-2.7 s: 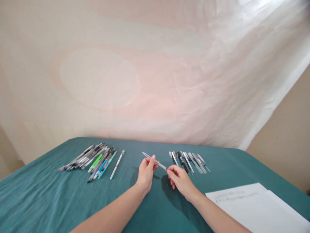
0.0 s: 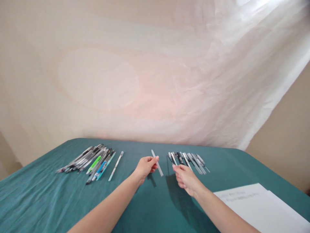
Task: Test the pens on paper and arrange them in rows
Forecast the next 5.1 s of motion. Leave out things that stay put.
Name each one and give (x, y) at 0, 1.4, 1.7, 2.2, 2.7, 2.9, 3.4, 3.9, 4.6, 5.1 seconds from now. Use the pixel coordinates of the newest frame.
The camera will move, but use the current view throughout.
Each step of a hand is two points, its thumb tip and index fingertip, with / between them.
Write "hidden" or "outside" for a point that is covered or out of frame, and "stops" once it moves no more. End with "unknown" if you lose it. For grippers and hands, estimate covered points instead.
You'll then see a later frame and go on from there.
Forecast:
translucent gray pen barrel: (157, 162) (167, 163) stops
thin dark ink refill: (171, 161) (170, 168) (170, 168) (170, 168) (170, 168) (170, 168) hidden hidden hidden hidden
white pen: (116, 166) (116, 166) (116, 166) (116, 166) (116, 166) (116, 166) hidden hidden (156, 172) (162, 171)
left hand: (158, 157)/(158, 163) (167, 161)/(167, 161) (164, 166)/(165, 164) (160, 172)/(164, 170) (160, 174)/(164, 171) (160, 173)/(164, 171) (127, 156)/(125, 154) (120, 158)/(120, 156) (158, 161)/(158, 160) (157, 161)/(159, 159)
right hand: (173, 164)/(176, 171) (178, 157)/(175, 153) (172, 157)/(172, 158) (170, 157)/(169, 159) (170, 159)/(169, 160) (172, 156)/(171, 158) (165, 177)/(160, 176) (164, 178)/(160, 171) (164, 176)/(161, 176) (163, 176)/(161, 182)

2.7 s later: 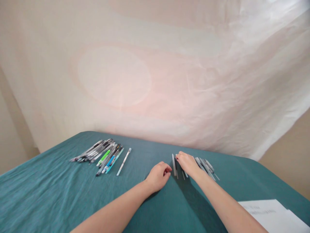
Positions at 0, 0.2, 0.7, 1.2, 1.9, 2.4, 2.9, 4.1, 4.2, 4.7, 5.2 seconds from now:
white pen: (124, 162) (124, 162) hidden hidden (165, 172) (171, 172) (180, 188) stops
small pale pen cap: hidden hidden hidden hidden (165, 153) (165, 156) (170, 164) (161, 154) (162, 152) (170, 153) (171, 154)
left hand: (168, 174)/(172, 172) (168, 173)/(172, 172) (136, 153)/(134, 151) (129, 154)/(129, 152) (168, 161)/(168, 160) (167, 161)/(168, 159) (173, 166)/(177, 171) (164, 154)/(164, 157) (166, 155)/(165, 156) (173, 155)/(172, 153) (172, 155)/(172, 153)
right hand: (178, 160)/(177, 161) (180, 158)/(179, 159) (173, 178)/(168, 176) (172, 179)/(168, 171) (173, 177)/(169, 176) (172, 176)/(169, 183) (175, 171)/(172, 179) (173, 171)/(169, 176) (174, 171)/(170, 175) (177, 171)/(172, 173) (177, 171)/(172, 173)

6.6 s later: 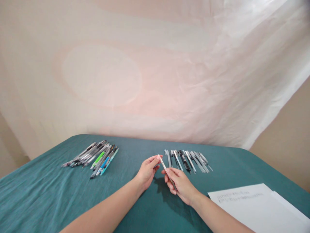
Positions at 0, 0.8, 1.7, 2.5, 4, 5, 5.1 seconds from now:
left hand: (159, 158)/(161, 157) (159, 157)/(161, 156) (159, 158)/(161, 157) (160, 159)/(162, 158) (167, 156)/(165, 158) stops

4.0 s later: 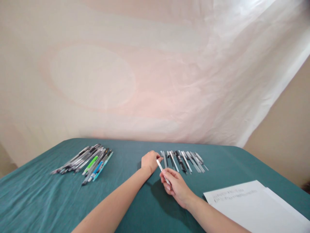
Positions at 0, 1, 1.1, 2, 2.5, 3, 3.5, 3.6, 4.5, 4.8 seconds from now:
white pen: (164, 174) (164, 174) (164, 174) (162, 174) (162, 173) (163, 173) (166, 171) (164, 170) (156, 162) (159, 162)
black ink refill with clear end: hidden hidden hidden (153, 156) (148, 157) (159, 160) (159, 161) (160, 162) stops
left hand: (162, 158)/(161, 159) (161, 160)/(161, 160) (160, 159)/(161, 160) (150, 151)/(152, 152) (146, 144)/(146, 147) (160, 153)/(158, 151) (161, 158)/(162, 161) (163, 161)/(164, 165) (160, 158)/(159, 158) (158, 159)/(157, 156)
right hand: (164, 171)/(162, 177) (164, 170)/(162, 177) (165, 170)/(162, 177) (164, 171)/(160, 178) (164, 172)/(161, 176) (164, 173)/(161, 176) (166, 169)/(163, 170) (165, 170)/(163, 171) (161, 177)/(156, 184) (161, 176)/(156, 184)

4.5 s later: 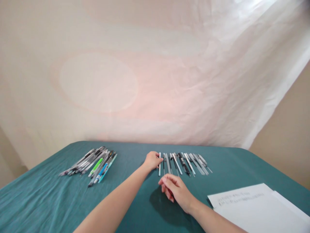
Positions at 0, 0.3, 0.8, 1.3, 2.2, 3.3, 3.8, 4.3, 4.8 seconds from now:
clear gray pen with black ink: hidden hidden hidden hidden hidden (160, 173) (162, 176) (165, 180) (164, 178)
translucent pen grip section: hidden hidden hidden hidden hidden (160, 158) (160, 161) (156, 165) (156, 167)
left hand: (164, 160)/(162, 159) (162, 161)/(160, 158) (124, 158)/(123, 155) (102, 158)/(103, 159) unknown

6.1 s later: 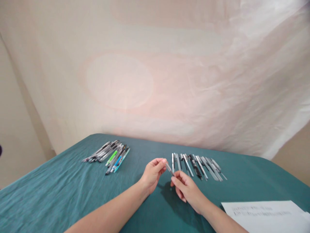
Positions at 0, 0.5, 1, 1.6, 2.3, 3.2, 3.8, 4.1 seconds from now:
translucent pen grip section: (168, 166) (168, 166) (167, 166) (165, 164) (153, 153) (170, 156) hidden hidden
left hand: (165, 161)/(166, 162) (164, 161)/(165, 162) (164, 160)/(164, 163) (163, 159)/(163, 162) (150, 148)/(151, 150) (173, 153)/(170, 156) (173, 159)/(175, 158) (167, 152)/(169, 154)
right hand: (174, 177)/(173, 182) (175, 176)/(173, 180) (175, 175)/(172, 179) (173, 179)/(175, 181) (173, 179)/(175, 181) (177, 175)/(177, 179) (179, 171)/(178, 176) (177, 173)/(176, 178)

